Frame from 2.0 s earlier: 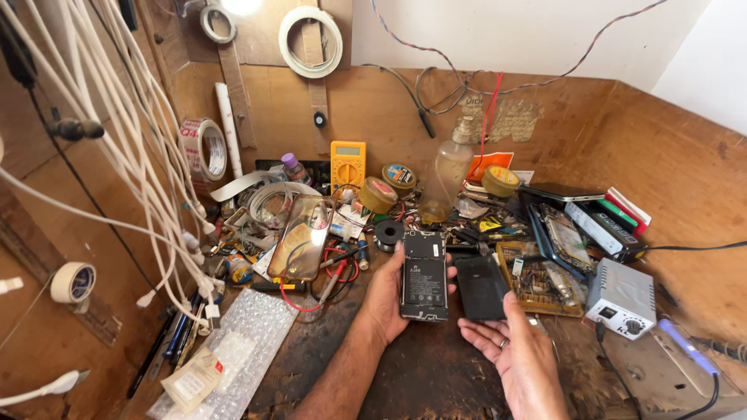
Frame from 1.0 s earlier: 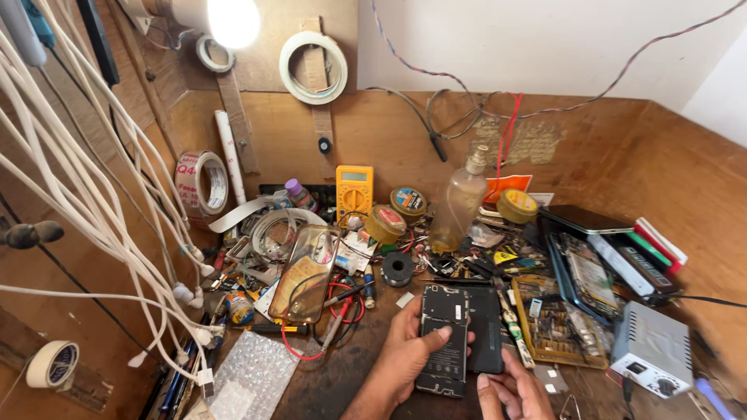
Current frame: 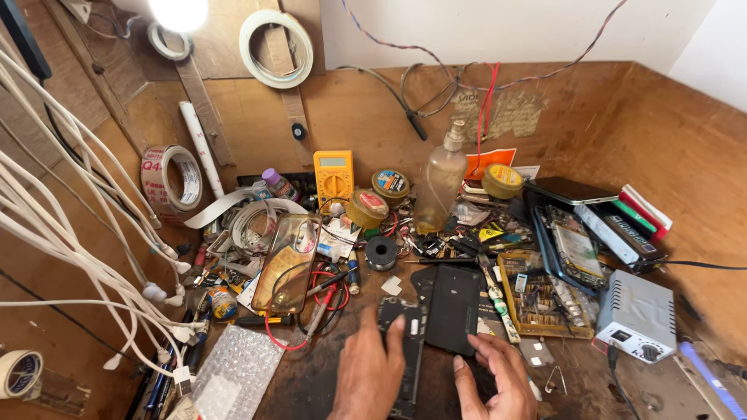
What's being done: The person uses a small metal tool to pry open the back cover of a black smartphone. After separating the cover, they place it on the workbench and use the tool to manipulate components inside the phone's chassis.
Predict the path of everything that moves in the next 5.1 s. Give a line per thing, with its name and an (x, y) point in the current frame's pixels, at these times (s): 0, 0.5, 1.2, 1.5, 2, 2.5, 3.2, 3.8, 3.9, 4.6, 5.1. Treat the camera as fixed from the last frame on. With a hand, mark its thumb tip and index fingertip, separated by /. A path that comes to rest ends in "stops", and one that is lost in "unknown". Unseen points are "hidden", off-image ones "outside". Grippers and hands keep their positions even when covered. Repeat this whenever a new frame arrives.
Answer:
black phone back cover: (453, 309) (453, 309) (451, 313) (451, 312) (453, 313) (453, 316) (453, 316) (462, 304) (472, 285) (478, 277) (482, 273)
small yellow-green screwdriver: hidden hidden hidden hidden hidden hidden hidden (465, 321) (467, 321) (486, 321) (461, 307)
left hand: (396, 325)/(377, 310) (408, 361)/(375, 312) (426, 391)/(397, 344) (426, 394)/(399, 344) (420, 398)/(405, 350) (409, 392)/(369, 335) (420, 397)/(406, 344) (421, 400)/(401, 354) (420, 400)/(399, 354) (402, 401)/(363, 329) (393, 408)/(364, 340)
right hand: (460, 363)/(474, 340) (452, 373)/(451, 340) (462, 368)/(466, 352) (463, 365)/(467, 349) (464, 367)/(471, 351) (504, 282)/(506, 268) (491, 253)/(490, 243) (440, 341)/(462, 309) (454, 326)/(473, 301) (472, 320)/(483, 311) (449, 315)/(466, 313)

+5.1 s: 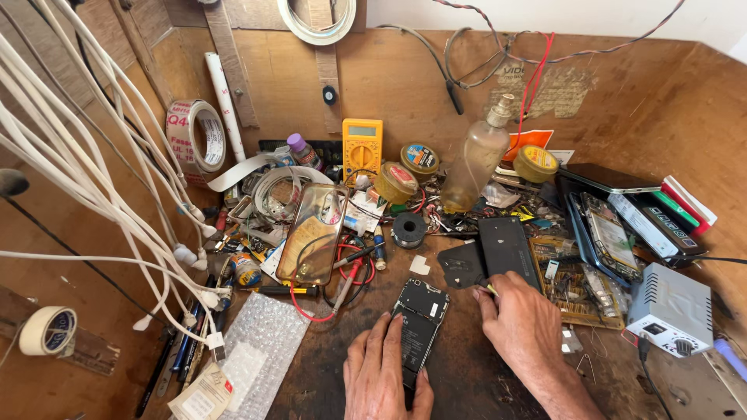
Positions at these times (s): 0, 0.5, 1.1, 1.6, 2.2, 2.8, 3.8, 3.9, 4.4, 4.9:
small yellow-green screwdriver: (491, 288) (498, 268) (460, 274) (457, 278) (442, 280) (445, 288) (451, 284) stops
left hand: (417, 382)/(392, 314) (428, 369)/(400, 321) (438, 363)/(413, 317) (437, 365)/(417, 320) (434, 364)/(415, 321) (436, 372)/(418, 331) (439, 390)/(417, 338) (442, 388)/(419, 341) stops
right hand: (478, 295)/(496, 295) (488, 279)/(479, 263) (449, 283)/(480, 240) (447, 286)/(475, 244) (432, 291)/(454, 249) (438, 297)/(452, 253) (440, 293)/(455, 251) (434, 292)/(453, 249) (437, 287)/(454, 250) (447, 290)/(457, 255)

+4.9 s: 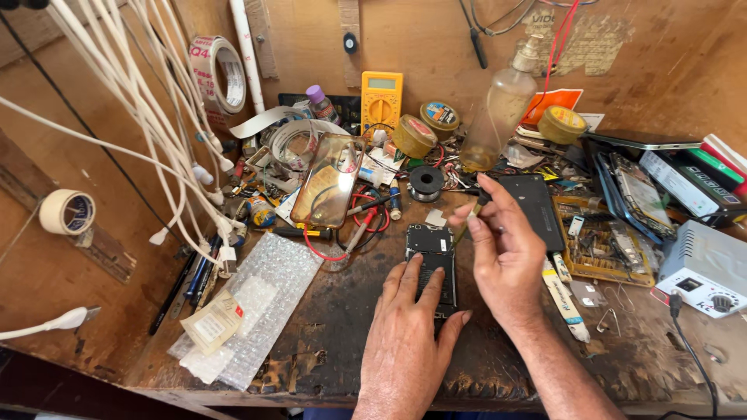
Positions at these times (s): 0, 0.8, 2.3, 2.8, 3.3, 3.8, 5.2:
small yellow-green screwdriver: (473, 212) (473, 208) (473, 243) (461, 247) (457, 247) (451, 243) (504, 208)
left hand: (462, 317)/(433, 270) (455, 319)/(431, 274) (455, 320)/(431, 275) (454, 325)/(430, 278) (452, 323)/(428, 278) (455, 323)/(429, 277) (433, 325)/(418, 218)
right hand: (468, 219)/(481, 181) (466, 222)/(481, 181) (451, 250)/(463, 242) (446, 254)/(460, 251) (447, 253)/(461, 250) (451, 251)/(464, 242) (491, 212)/(496, 198)

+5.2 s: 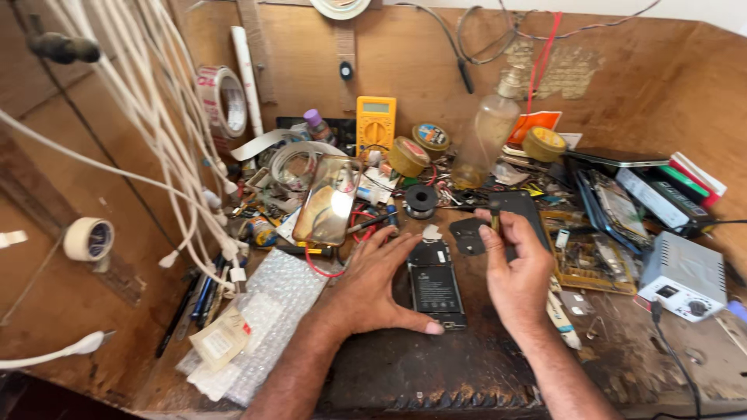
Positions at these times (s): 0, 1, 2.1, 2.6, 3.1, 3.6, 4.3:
small yellow-green screwdriver: (495, 224) (486, 222) (465, 222) (460, 226) (452, 225) stops
right hand: (483, 228)/(487, 215) (483, 218)/(509, 188) (456, 228)/(474, 192) (448, 231)/(468, 195) (440, 238)/(452, 196) (441, 240)/(457, 194) (443, 239)/(460, 191)

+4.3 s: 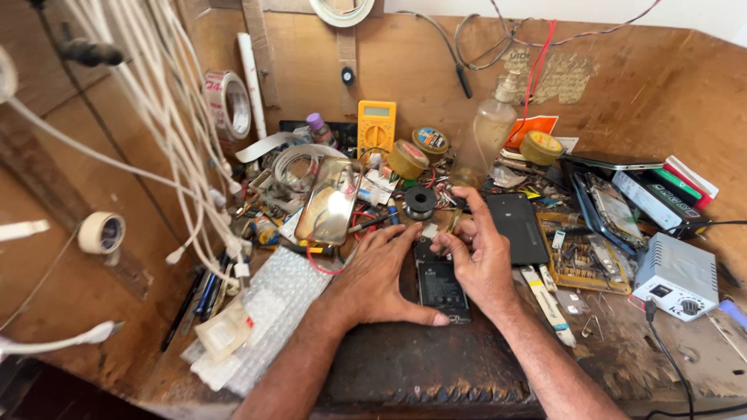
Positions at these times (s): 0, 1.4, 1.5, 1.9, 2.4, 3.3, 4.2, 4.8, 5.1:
small yellow-green screwdriver: (452, 224) (454, 221) (459, 219) (460, 219) (459, 216) (465, 216) (456, 247) (444, 246) (445, 245)
right hand: (442, 238)/(459, 190) (442, 233)/(459, 191) (448, 224)/(459, 188) (449, 223)/(458, 188) (453, 228)/(463, 192) (456, 224)/(467, 187) (440, 258)/(449, 253) (442, 257)/(451, 249) (441, 257)/(455, 250)

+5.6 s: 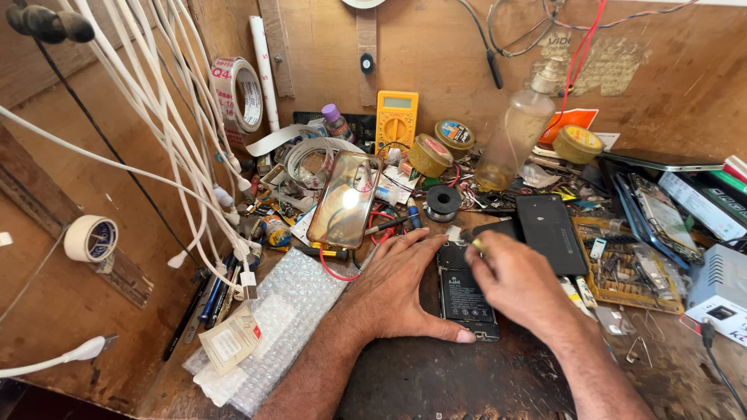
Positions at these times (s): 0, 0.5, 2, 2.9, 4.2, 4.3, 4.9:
small yellow-green screwdriver: (476, 244) (503, 248) (484, 225) (470, 227) (469, 220) (470, 221) (463, 225)
right hand: (476, 257)/(484, 254) (498, 259)/(505, 255) (472, 233)/(494, 195) (456, 238)/(472, 190) (454, 233)/(471, 191) (454, 234)/(469, 192) (446, 241)/(468, 189)

